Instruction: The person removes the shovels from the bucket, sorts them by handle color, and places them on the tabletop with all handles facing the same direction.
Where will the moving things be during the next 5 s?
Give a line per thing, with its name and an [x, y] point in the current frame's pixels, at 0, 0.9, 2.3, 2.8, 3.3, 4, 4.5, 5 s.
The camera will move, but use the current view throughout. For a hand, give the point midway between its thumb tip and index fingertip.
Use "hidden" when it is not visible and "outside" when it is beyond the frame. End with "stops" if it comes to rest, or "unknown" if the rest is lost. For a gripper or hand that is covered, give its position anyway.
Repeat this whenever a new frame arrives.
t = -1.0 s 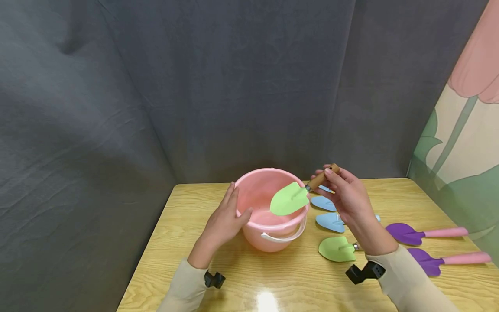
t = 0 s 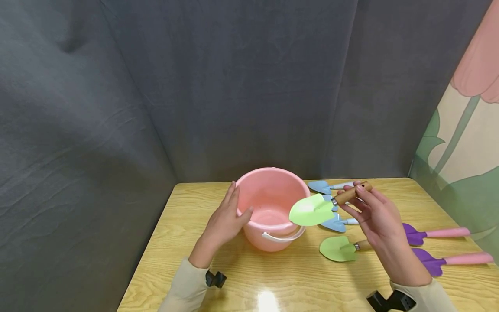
green shovel with wooden handle: hidden [347, 219] [355, 241] [354, 246] [354, 253] [358, 267] [358, 272] [362, 275]

